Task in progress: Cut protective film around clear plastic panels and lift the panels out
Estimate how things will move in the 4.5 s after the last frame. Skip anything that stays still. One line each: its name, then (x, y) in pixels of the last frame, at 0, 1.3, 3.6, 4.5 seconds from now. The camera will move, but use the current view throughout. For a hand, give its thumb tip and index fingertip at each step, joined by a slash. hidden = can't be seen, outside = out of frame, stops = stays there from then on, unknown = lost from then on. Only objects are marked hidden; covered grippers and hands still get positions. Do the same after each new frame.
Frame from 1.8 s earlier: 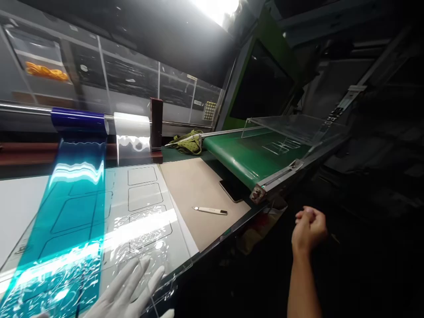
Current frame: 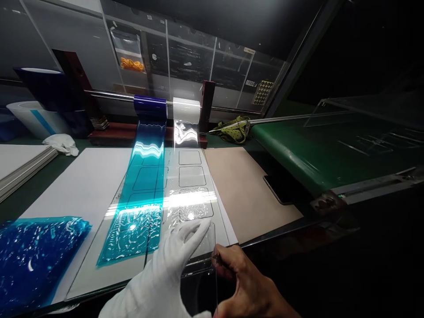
slim craft knife: (219, 260) (258, 204) (254, 194) (218, 211)
clear plastic panel with film: (199, 269) (190, 235) (189, 241) (189, 241)
left hand: (212, 296)/(212, 223) (191, 231)/(161, 194) (159, 263)/(162, 245) (174, 279)/(167, 245)
right hand: outside/(218, 276) (223, 221)/(234, 191) (251, 192)/(248, 198) (205, 213)/(205, 220)

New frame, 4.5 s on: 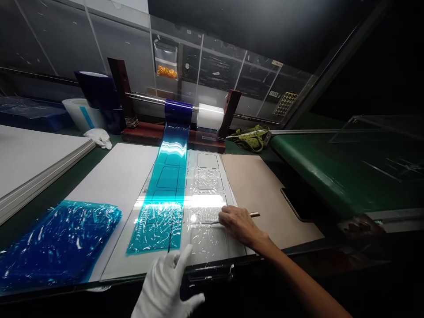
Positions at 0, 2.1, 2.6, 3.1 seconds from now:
slim craft knife: (238, 217) (244, 200) (214, 183) (257, 189)
clear plastic panel with film: (209, 243) (167, 186) stops
left hand: (193, 279)/(189, 243) (181, 182)/(177, 183) unknown
right hand: (224, 218)/(225, 225) (228, 197)/(227, 201) (204, 185)/(203, 188) (246, 186)/(243, 190)

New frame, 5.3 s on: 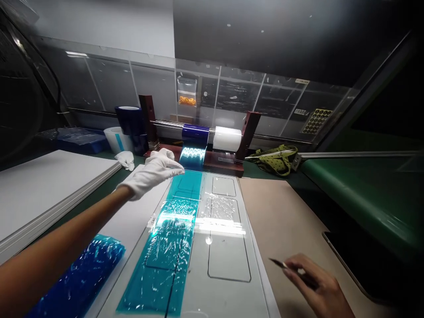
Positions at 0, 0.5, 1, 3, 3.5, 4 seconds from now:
slim craft knife: (298, 272) (271, 269) (244, 267) outside hidden hidden
plastic panel with blue film: (162, 269) (162, 269) (162, 269) outside (34, 292) (46, 285)
clear plastic panel with film: (178, 175) (186, 181) (185, 186) stops
left hand: (185, 171)/(182, 172) (185, 171)/(180, 165) (163, 224)/(168, 198) unknown

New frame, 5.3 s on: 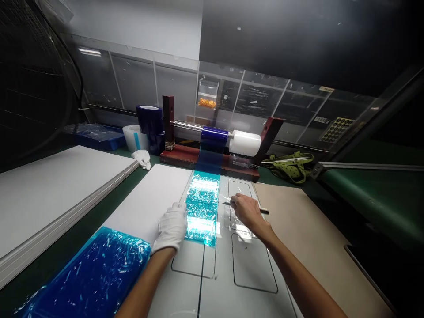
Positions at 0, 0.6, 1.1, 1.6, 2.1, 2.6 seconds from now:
slim craft knife: (245, 207) (238, 237) (254, 282) (269, 317) outside (285, 262)
clear plastic panel with film: (201, 221) (202, 221) (215, 272) (134, 292) (92, 285) (107, 295)
left hand: (189, 212)/(185, 208) (208, 245)/(195, 210) (210, 285)/(214, 251) (106, 267)/(105, 248) (85, 249)/(89, 237) (138, 255)/(122, 219)
right hand: (236, 204)/(233, 210) (228, 234)/(226, 238) (229, 267)/(240, 274) (245, 310)/(235, 292) (238, 301)/(234, 296) (280, 258)/(274, 252)

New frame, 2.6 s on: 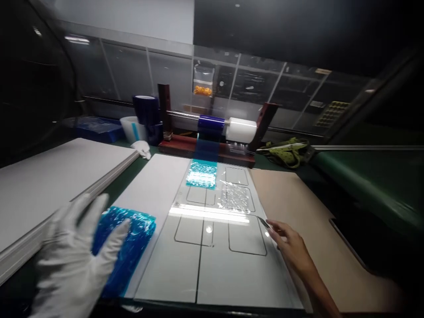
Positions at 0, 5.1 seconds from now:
slim craft knife: (274, 231) (321, 246)

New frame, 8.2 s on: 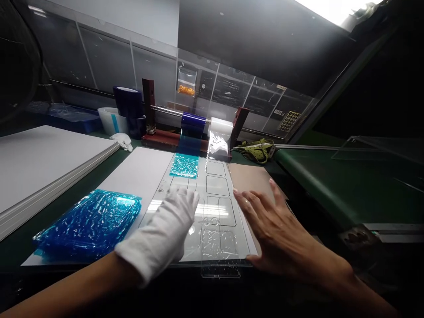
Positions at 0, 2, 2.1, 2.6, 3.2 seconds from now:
slim craft knife: (265, 209) (265, 209) (265, 209) (262, 207) (261, 240)
clear plastic panel: (217, 231) hidden hidden hidden (215, 248)
right hand: (249, 252)/(238, 191) outside outside (269, 208)/(269, 207) (262, 230)/(252, 235)

